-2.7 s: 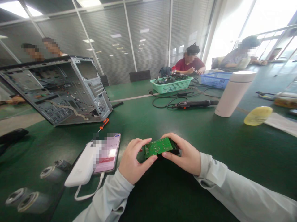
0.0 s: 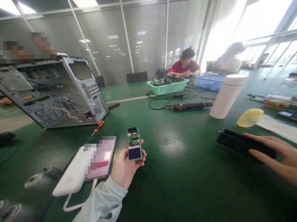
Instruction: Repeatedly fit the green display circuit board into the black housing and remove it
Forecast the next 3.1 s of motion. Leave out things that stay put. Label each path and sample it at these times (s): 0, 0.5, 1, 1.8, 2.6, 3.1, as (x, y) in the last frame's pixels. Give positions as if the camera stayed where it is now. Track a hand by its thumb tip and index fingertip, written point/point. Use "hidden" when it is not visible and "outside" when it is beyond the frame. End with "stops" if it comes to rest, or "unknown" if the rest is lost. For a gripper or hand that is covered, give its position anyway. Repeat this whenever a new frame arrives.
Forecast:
green display circuit board: (134, 145) (134, 144) (135, 144) (142, 145) (158, 161) (164, 153)
black plastic housing: (244, 146) hidden hidden (273, 140) stops
left hand: (132, 148)/(143, 142) (131, 148)/(141, 141) (130, 148)/(142, 142) (136, 144)/(142, 145) (157, 168)/(159, 154) (140, 148)/(142, 140)

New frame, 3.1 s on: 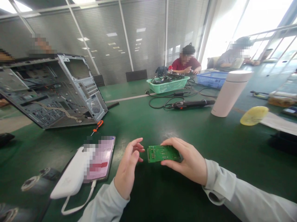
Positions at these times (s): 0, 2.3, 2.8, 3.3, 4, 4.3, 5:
green display circuit board: (163, 154) hidden (198, 143) (150, 153) (153, 147) stops
black plastic housing: (284, 142) hidden (201, 143) (152, 155) (157, 152) stops
left hand: (139, 149)/(141, 140) (131, 146)/(136, 145) (135, 147)/(140, 147) (136, 147)/(139, 151) (133, 145)/(138, 155) (132, 144)/(137, 146) (146, 152)/(143, 148)

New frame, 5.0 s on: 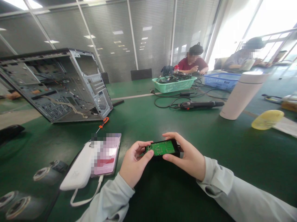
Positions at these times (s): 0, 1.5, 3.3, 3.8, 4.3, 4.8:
green display circuit board: (161, 148) (157, 153) (142, 144) (142, 143) (143, 138) (154, 148)
black plastic housing: (163, 150) (172, 175) (205, 145) (227, 147) (259, 150) outside
left hand: (155, 150)/(151, 146) (149, 149)/(152, 156) (139, 144)/(150, 149) (138, 144)/(150, 148) (141, 139)/(146, 141) (155, 156)/(151, 147)
right hand: (164, 154)/(163, 137) (164, 157)/(160, 146) (216, 154)/(210, 132) unknown

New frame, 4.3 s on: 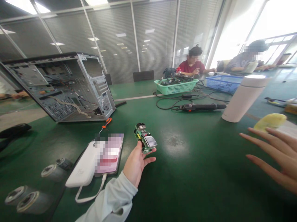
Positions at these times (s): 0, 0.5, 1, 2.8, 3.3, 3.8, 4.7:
green display circuit board: (146, 138) (156, 148) (163, 155) hidden hidden (232, 143) (164, 154)
black plastic housing: (258, 151) outside outside outside (258, 149) (233, 145) (168, 158)
left hand: (143, 140)/(149, 141) (157, 156)/(153, 147) (162, 159)/(156, 143) (147, 143)/(150, 144) (146, 143)/(150, 145) (148, 146)/(150, 145) (146, 144)/(147, 158)

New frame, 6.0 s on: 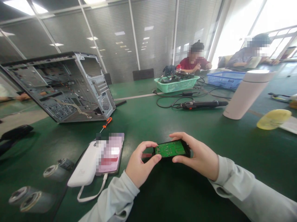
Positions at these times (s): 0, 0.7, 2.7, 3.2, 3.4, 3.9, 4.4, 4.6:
green display circuit board: (170, 149) (168, 155) (146, 143) (145, 144) (144, 144) (162, 155) (162, 162) (168, 162)
black plastic housing: (172, 150) (178, 158) (211, 138) (238, 142) (251, 144) outside stops
left hand: (159, 155)/(157, 147) (165, 163)/(162, 148) (140, 146)/(154, 145) (141, 144)/(156, 144) (141, 144)/(154, 144) (159, 153)/(160, 154) (167, 168)/(165, 156) (168, 171)/(166, 153)
right hand: (173, 156)/(170, 137) (172, 159)/(169, 148) (214, 143)/(209, 129) unknown

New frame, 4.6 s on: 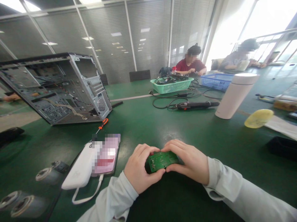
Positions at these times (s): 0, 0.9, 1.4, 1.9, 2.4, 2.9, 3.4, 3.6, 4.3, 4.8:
green display circuit board: (163, 161) hidden hidden hidden (153, 149) (156, 146) (158, 143) (159, 141) (162, 145) (161, 147)
black plastic housing: (283, 147) (283, 147) (219, 149) (181, 150) (155, 151) (158, 156) (161, 151) (162, 148) (165, 148) (167, 150)
left hand: (163, 169)/(161, 152) (143, 147)/(143, 142) (144, 149)/(145, 143) (144, 148)/(145, 143) (139, 144)/(142, 148) (140, 141)/(142, 157) (143, 141)/(147, 142) (152, 148)/(148, 140) (154, 151)/(151, 146) (155, 156)/(151, 141)

